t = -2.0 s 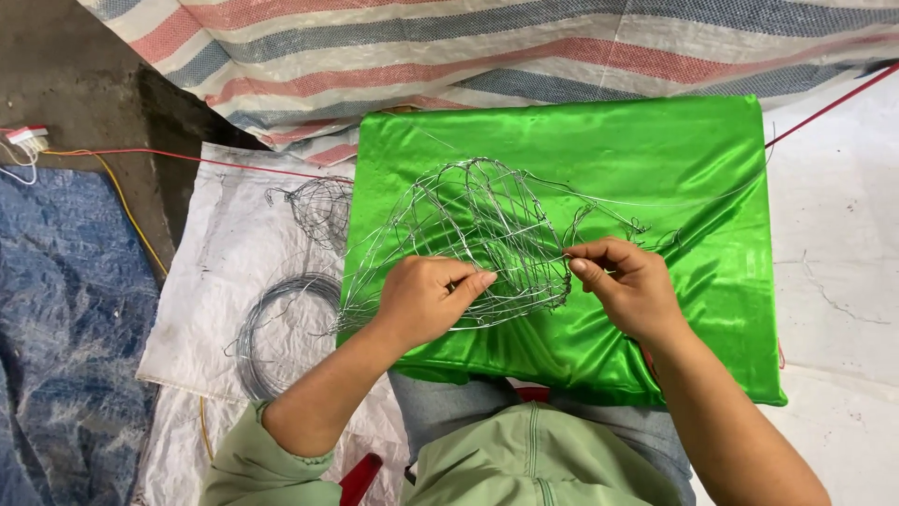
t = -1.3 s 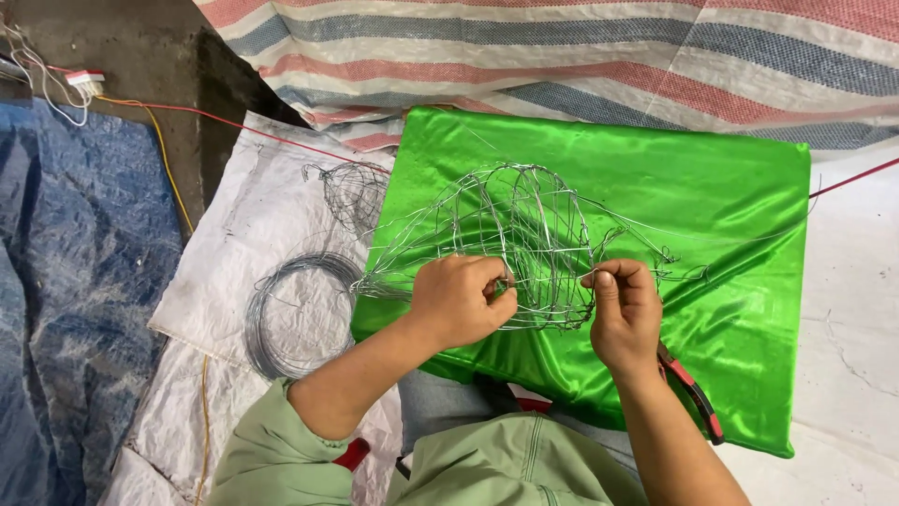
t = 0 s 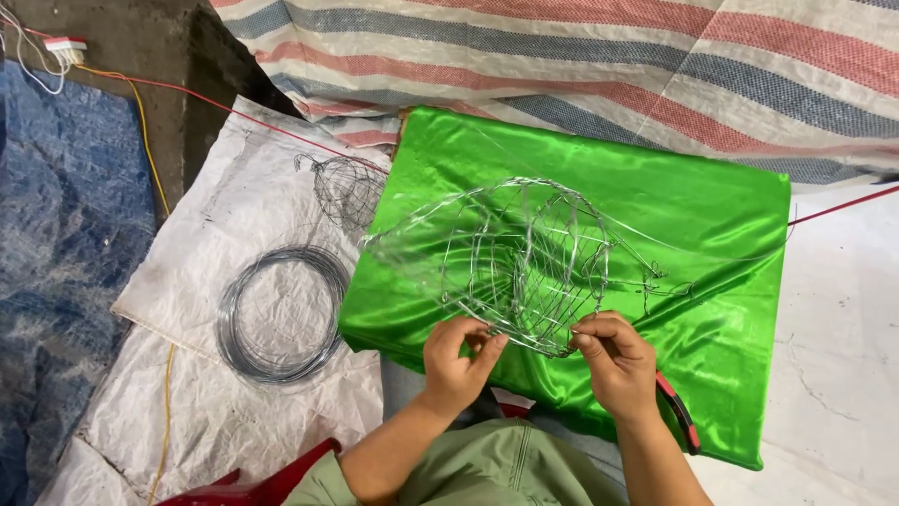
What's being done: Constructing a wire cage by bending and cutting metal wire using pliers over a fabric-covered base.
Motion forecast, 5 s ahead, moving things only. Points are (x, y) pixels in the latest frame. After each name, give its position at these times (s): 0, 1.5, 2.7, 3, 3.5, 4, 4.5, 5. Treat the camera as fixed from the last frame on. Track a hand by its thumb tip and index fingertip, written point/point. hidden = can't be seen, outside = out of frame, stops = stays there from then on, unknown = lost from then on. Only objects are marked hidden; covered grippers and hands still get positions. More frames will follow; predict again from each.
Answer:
cone-shaped silver wire cage: (508, 264) (527, 251) (537, 254) (537, 263) (536, 272) (533, 269) (538, 285) (545, 283)
left hand: (503, 339)/(488, 328) (527, 298)/(507, 284) (536, 329)/(534, 248) (533, 328)/(539, 257) (533, 361)/(536, 304) (512, 351)/(524, 312) (538, 275)/(543, 228) (556, 316)/(550, 278)
right hand: (578, 339)/(581, 332) (561, 330)/(563, 311) (567, 330)/(569, 314) (564, 346)/(564, 321) (560, 360)/(560, 337) (553, 370)/(554, 345) (533, 392)/(536, 366) (534, 394)/(538, 366)

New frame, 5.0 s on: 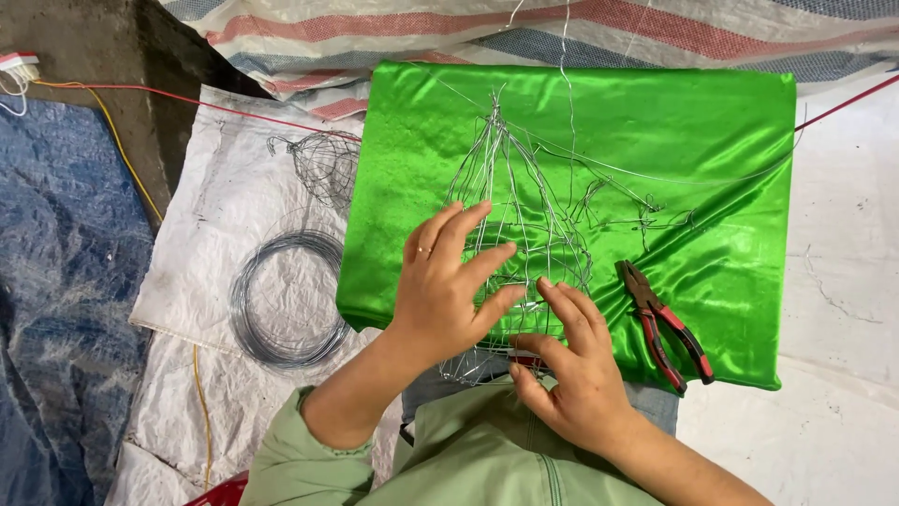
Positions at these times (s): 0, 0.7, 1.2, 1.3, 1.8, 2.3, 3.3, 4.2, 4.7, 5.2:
cone-shaped silver wire cage: (508, 253) (498, 216) (493, 208) (491, 208) (484, 209) (484, 204) (478, 209) (478, 232) (488, 222) (476, 263)
left hand: (523, 288)/(511, 248) (490, 325)/(493, 296) (496, 301)/(491, 275) (497, 305)/(480, 276) (500, 318)/(501, 315) (499, 303)/(490, 291) (492, 295)/(489, 302) (468, 315)/(466, 286) (494, 300)/(478, 295) (506, 250)/(504, 243)
right hand: (515, 369)/(515, 341) (543, 286)/(538, 260) (539, 267)/(532, 246) (540, 265)/(531, 245) (533, 263)/(526, 245) (531, 253)/(525, 239) (519, 261)/(517, 247) (509, 323)/(505, 298) (500, 335)/(503, 297) (504, 372)/(498, 338)

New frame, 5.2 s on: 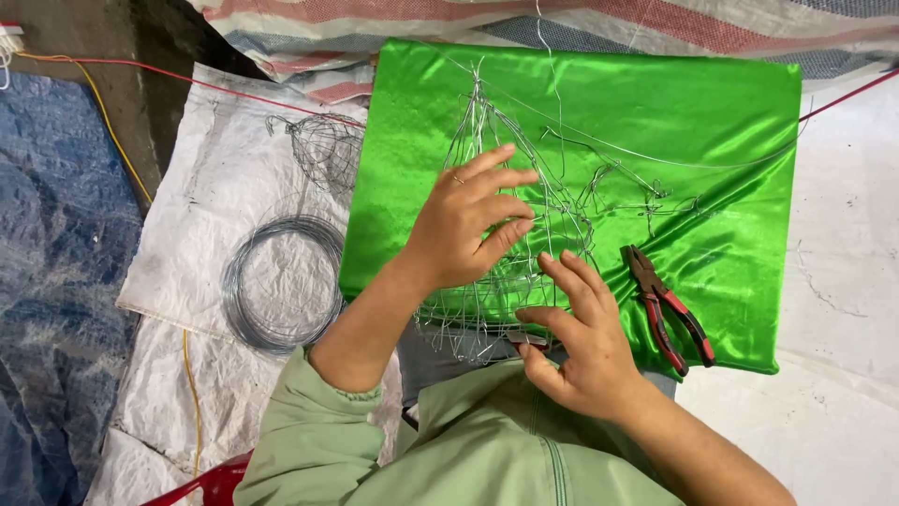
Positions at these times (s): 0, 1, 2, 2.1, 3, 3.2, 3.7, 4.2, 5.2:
cone-shaped silver wire cage: (499, 239) (499, 245) (501, 244) (498, 245) (488, 237) (484, 240) (487, 240) (479, 242) (471, 242)
left hand: (531, 225)/(527, 218) (541, 238)/(533, 236) (527, 310)/(526, 265) (523, 300)/(518, 275) (522, 275)/(515, 274) (522, 278)/(516, 278) (529, 284)/(514, 278) (521, 302)/(506, 286) (489, 270)/(494, 243)
right hand: (524, 348)/(519, 314) (551, 324)/(552, 305) (570, 305)/(566, 313) (576, 320)/(564, 307) (612, 308)/(594, 300) (586, 315)/(570, 314) (559, 333)/(560, 326) (547, 288)/(548, 260) (544, 287)/(538, 274)

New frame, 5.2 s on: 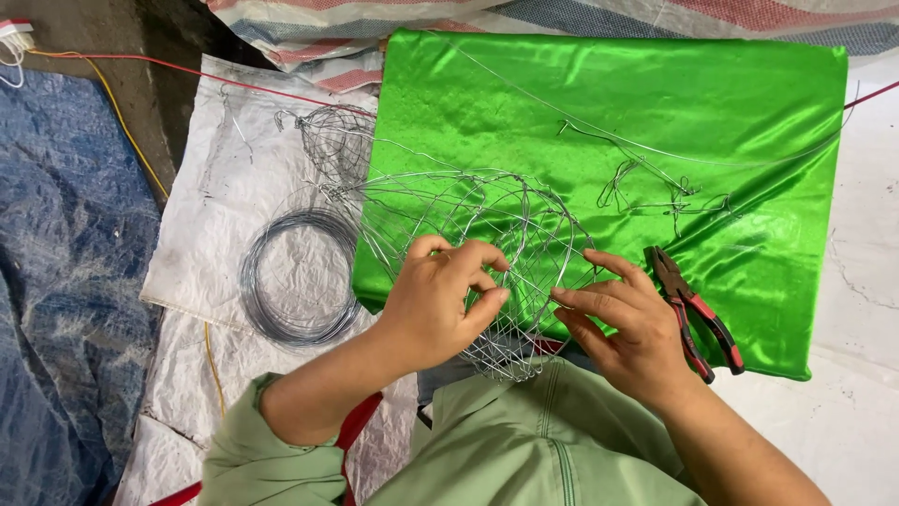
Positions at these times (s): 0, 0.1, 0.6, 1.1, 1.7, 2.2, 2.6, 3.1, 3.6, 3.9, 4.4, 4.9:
cone-shaped silver wire cage: (480, 261) (478, 261) (480, 257) (480, 258) (491, 254) (496, 249) (498, 243) (492, 249) (497, 234) (499, 237) (507, 250) (507, 265)
left hand: (500, 292)/(505, 265) (500, 289)/(503, 261) (513, 294)/(510, 278) (516, 331)/(497, 279) (527, 331)/(510, 280) (534, 337)/(517, 286) (536, 336)/(521, 284) (519, 320)/(496, 288) (509, 292)/(498, 284) (513, 286)/(496, 287) (490, 245)/(506, 242) (456, 232)/(464, 215)
right hand: (559, 307)/(552, 295) (559, 301)/(557, 287) (523, 282)/(523, 278) (528, 298)/(531, 292) (542, 296)/(547, 304) (549, 297)/(554, 302) (537, 295)/(551, 300) (520, 345)/(543, 301) (541, 364)/(551, 336) (538, 357)/(542, 341) (558, 360)/(559, 349) (575, 363)/(574, 350)

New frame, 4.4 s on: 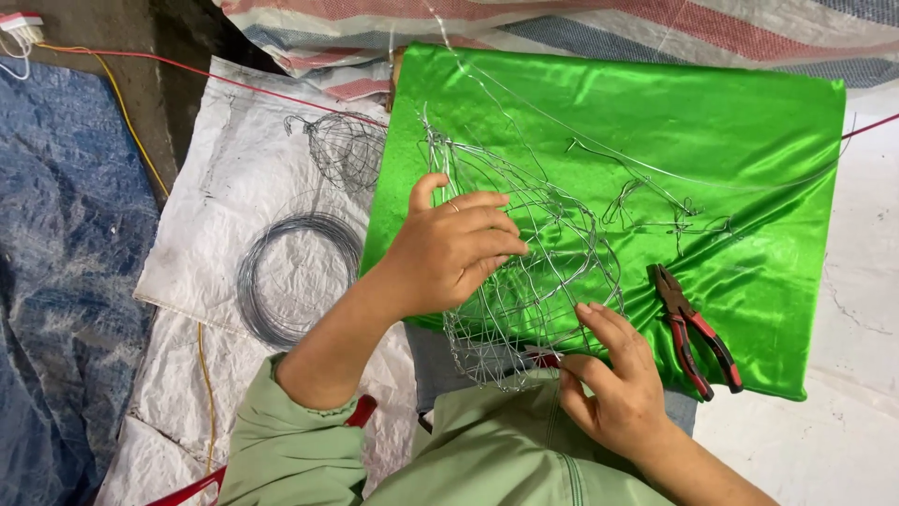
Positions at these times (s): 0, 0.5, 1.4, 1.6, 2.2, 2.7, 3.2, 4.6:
cone-shaped silver wire cage: (520, 260) (519, 275) (514, 273) (519, 277) (522, 262) (508, 262) (565, 252) (561, 263)
left hand: (506, 253)/(522, 251) (473, 239)/(482, 223) (453, 228)/(427, 236) (472, 231)/(461, 221) (546, 312)/(556, 279) (538, 299)/(509, 269) (590, 313)/(545, 281) (603, 284)/(602, 280)
right hand: (563, 372)/(566, 361) (579, 376)/(579, 362) (583, 372)/(578, 359) (583, 368)/(580, 353) (573, 368)/(575, 352) (588, 339)/(574, 328) (679, 309)/(679, 295) (633, 290)/(641, 285)

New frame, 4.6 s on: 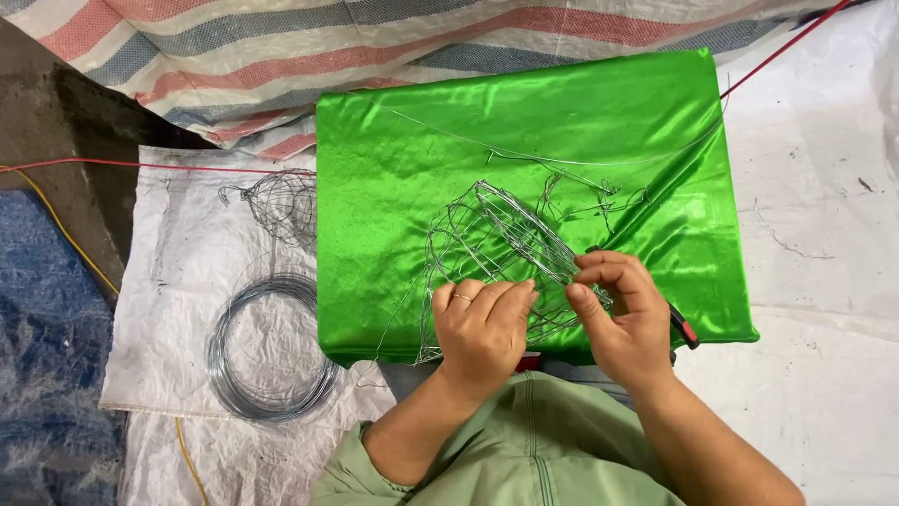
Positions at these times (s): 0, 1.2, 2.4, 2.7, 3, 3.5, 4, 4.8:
cone-shaped silver wire cage: (499, 274) (499, 272) (497, 276) (484, 281) (477, 280) (476, 272) stops
red and black pliers: (677, 322) hidden (694, 353) (666, 303) (591, 269) (571, 257) (568, 251) (579, 266)
left hand: (537, 286)/(536, 283) (542, 288)/(547, 287) (532, 290)/(532, 277) (500, 274)/(499, 268) (502, 271)/(507, 261) (506, 275)/(513, 262) (508, 276)/(517, 267) (503, 269)/(505, 265)
right hand: (569, 283)/(575, 276) (558, 280)/(554, 275) (677, 374)/(653, 334) (651, 323)/(633, 273) (612, 267)/(596, 222) (597, 246)/(575, 206) (591, 232)/(572, 203) (600, 283)/(590, 244)

